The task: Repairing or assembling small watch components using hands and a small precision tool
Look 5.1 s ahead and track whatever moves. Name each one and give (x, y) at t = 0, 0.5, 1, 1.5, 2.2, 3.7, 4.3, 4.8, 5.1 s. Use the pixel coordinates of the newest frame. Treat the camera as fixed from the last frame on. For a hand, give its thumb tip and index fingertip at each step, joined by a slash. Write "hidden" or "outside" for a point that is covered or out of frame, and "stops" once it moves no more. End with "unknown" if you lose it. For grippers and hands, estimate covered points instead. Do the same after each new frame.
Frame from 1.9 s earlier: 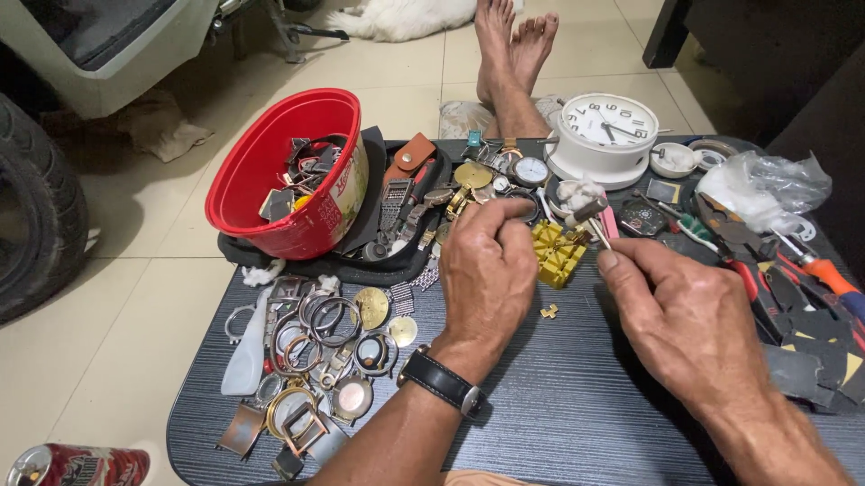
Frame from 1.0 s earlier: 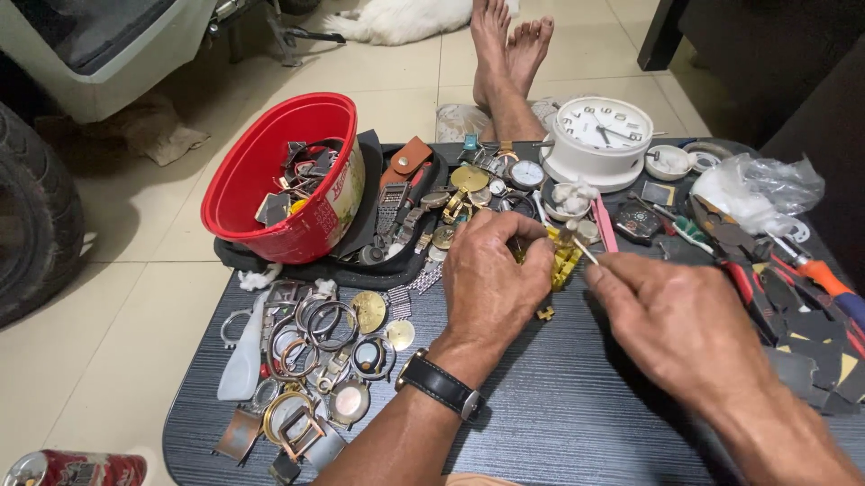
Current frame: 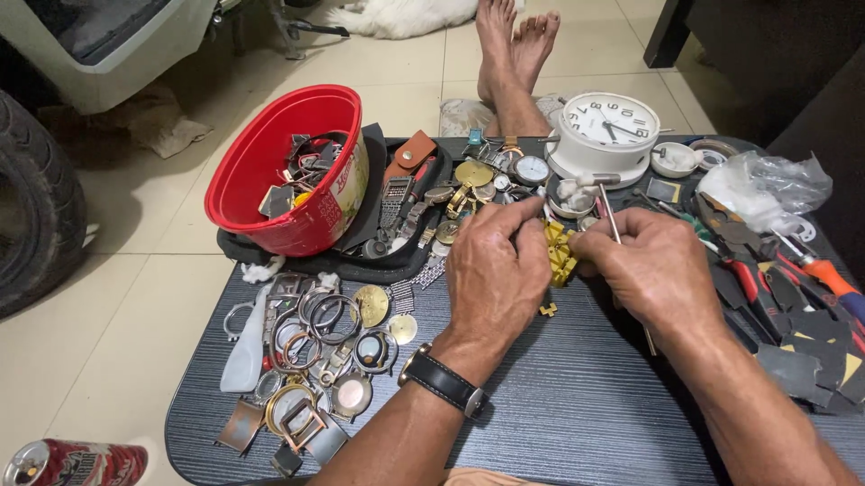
small watchmaker's hammer: (615, 232) (612, 233) (613, 231) (614, 232) (613, 232) (631, 190) (606, 255) stops
gold watch band link section: hidden hidden hidden hidden hidden (591, 249) (582, 245) (570, 243) (567, 244)
small metal pin punch: (539, 201) (530, 198) (543, 206) (547, 208) (551, 209) hidden (563, 216) (540, 205) (537, 207)
left hand: (532, 228)/(540, 207) (534, 212)/(539, 208) (547, 224)/(547, 214) (549, 225)/(548, 224) (550, 225)/(549, 219) (569, 238)/(568, 223) (560, 230)/(559, 224) (543, 220)/(542, 216) (531, 231)/(548, 217)
right hand: (583, 247)/(585, 253) (581, 240)/(583, 253) (580, 238)/(583, 251) (579, 240)/(582, 249) (579, 239)/(582, 247) (642, 214)/(628, 225) (569, 271)/(589, 240) (574, 266)/(582, 248) (578, 261)/(579, 249)

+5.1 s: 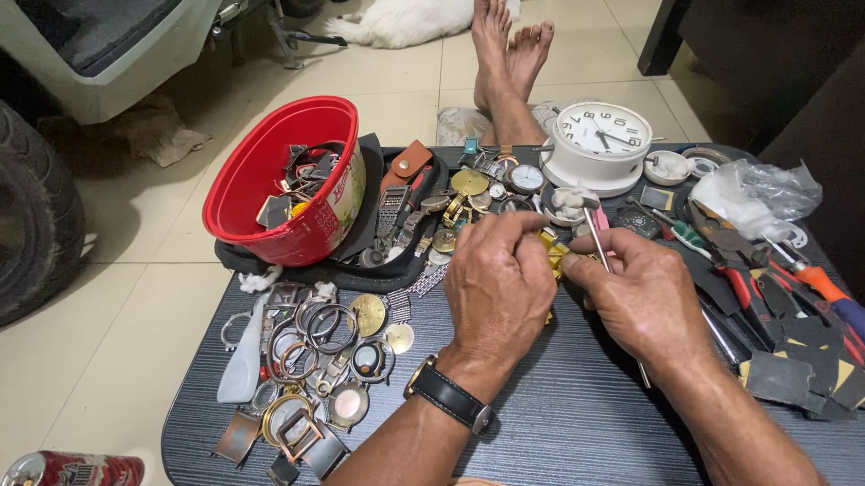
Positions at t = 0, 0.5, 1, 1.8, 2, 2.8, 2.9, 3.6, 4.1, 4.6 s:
small metal pin punch: (532, 217) (526, 220) (528, 225) (530, 225) (530, 224) (529, 227) (529, 227) (546, 233) (536, 229) (539, 230)
left hand: (526, 240)/(543, 227) (536, 230)/(530, 206) (535, 239)/(536, 211) (535, 239)/(539, 214) (537, 238)/(540, 214) (534, 239)/(538, 215) (537, 240)/(538, 217) (547, 245)/(551, 222) (540, 244)/(545, 206) (544, 243)/(548, 220)

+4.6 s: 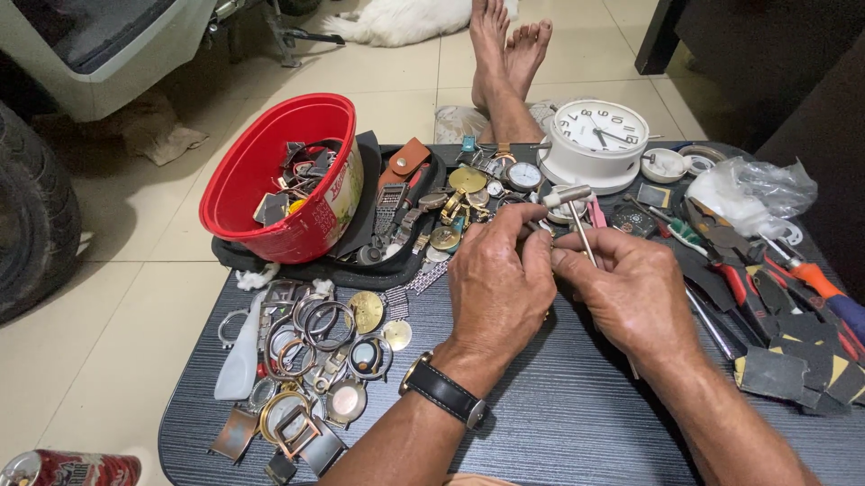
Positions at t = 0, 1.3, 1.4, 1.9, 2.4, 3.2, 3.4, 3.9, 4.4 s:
small watchmaker's hammer: (591, 257) (589, 250) (589, 250) (602, 247) (638, 243) (605, 257) (598, 255) (619, 254) (609, 252)
yellow watch band holder block: hidden hidden hidden (546, 254) (534, 247) (535, 237) (534, 253) (539, 259) (544, 259)
gold watch band link section: hidden hidden hidden hidden (586, 254) (561, 258) hidden hidden hidden
left hand: (540, 240)/(545, 216) (533, 236)/(534, 216) (531, 236)/(532, 217) (523, 231)/(522, 207) (540, 256)/(513, 193) (522, 230)/(494, 195) (547, 246)/(501, 191) (549, 272)/(527, 208) (530, 258)/(532, 256)
right hand: (560, 263)/(562, 250) (562, 251)/(558, 250) (560, 256)/(560, 251) (564, 263)/(564, 234) (611, 254)/(609, 234) (573, 266)/(583, 255) (576, 274)/(582, 268) (583, 259)/(588, 263) (573, 258)/(573, 243)

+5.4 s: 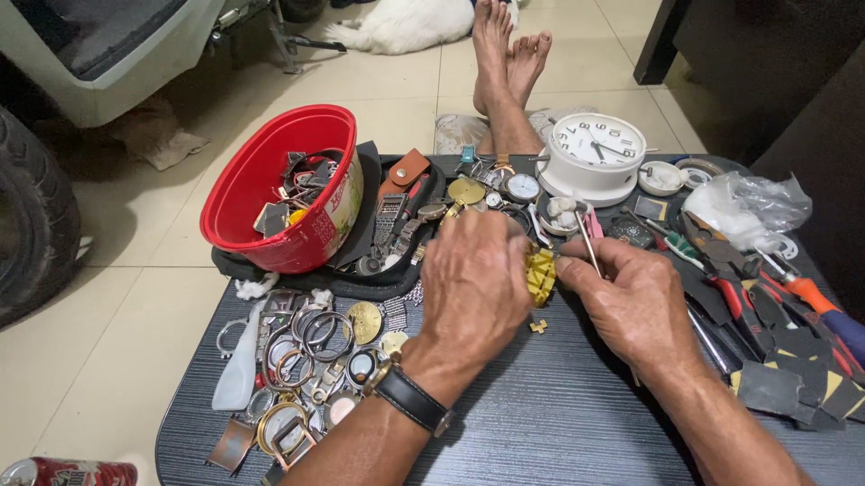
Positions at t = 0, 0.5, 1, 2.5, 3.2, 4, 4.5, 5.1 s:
small watchmaker's hammer: (595, 263) (602, 263) (617, 256) (614, 253) stops
gold watch band link section: hidden hidden (552, 250) (561, 257) (568, 261) (569, 264) (568, 259) (562, 259)
left hand: (508, 238)/(516, 244) (489, 246)/(491, 251) (543, 258)/(537, 230) (548, 263)/(543, 263) (559, 267)/(561, 263) (558, 269)/(554, 272) stops
right hand: (560, 271)/(565, 257) (563, 266)/(570, 252) (577, 262)/(573, 247) (578, 265)/(570, 252) (588, 257)/(573, 251) (589, 262)/(565, 255) (588, 255)/(572, 250) (583, 258)/(572, 249)

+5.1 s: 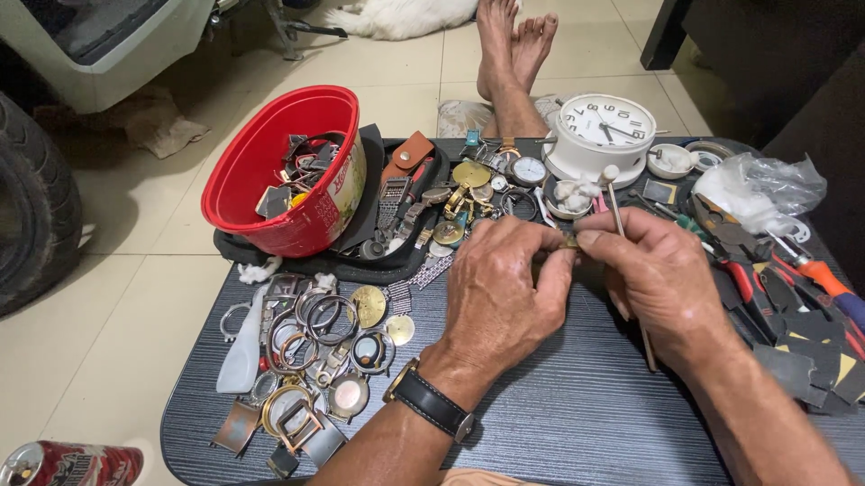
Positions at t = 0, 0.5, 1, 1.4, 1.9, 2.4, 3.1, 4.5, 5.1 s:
small watchmaker's hammer: (620, 231) (591, 241) (590, 243) (598, 232) stops
gold watch band link section: (570, 243) (552, 237) (552, 238) (552, 237) (554, 235) (556, 235) (553, 237) (549, 235) (554, 228)
left hand: (560, 255)/(558, 254) (545, 249)/(537, 245) (545, 250)/(539, 246) (544, 250)/(538, 251) (543, 245)/(545, 237) (541, 247)/(543, 241) (518, 218)/(504, 189) (536, 215)/(526, 213) (520, 221)/(535, 198)
right hand: (591, 243)/(580, 234) (600, 264)/(602, 254) (602, 257)/(606, 254) (606, 252)/(604, 253) (565, 251)/(560, 239) (564, 253)/(559, 238) (561, 254)/(558, 245) (560, 250)/(555, 241) (567, 241)/(561, 231)

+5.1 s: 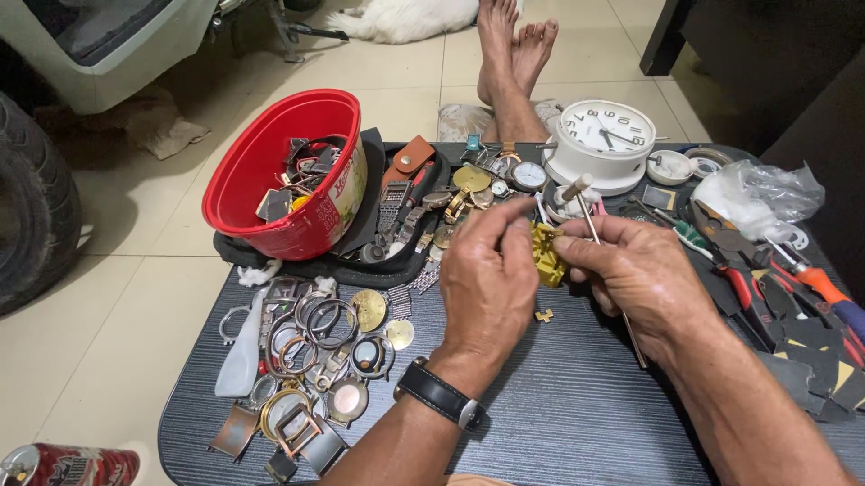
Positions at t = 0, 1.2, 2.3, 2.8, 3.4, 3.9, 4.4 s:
left hand: (518, 226)/(532, 204) (544, 247)/(549, 241) (550, 249)/(550, 245) (551, 250)/(548, 246) (552, 252)/(553, 250) (515, 235)/(513, 189) (529, 218)/(529, 199)
right hand: (564, 246)/(559, 237) (569, 248)/(562, 234) (577, 232)/(566, 240) (578, 236)/(566, 239) (574, 245)/(570, 250) (574, 250)/(568, 245) (580, 239)/(576, 238)

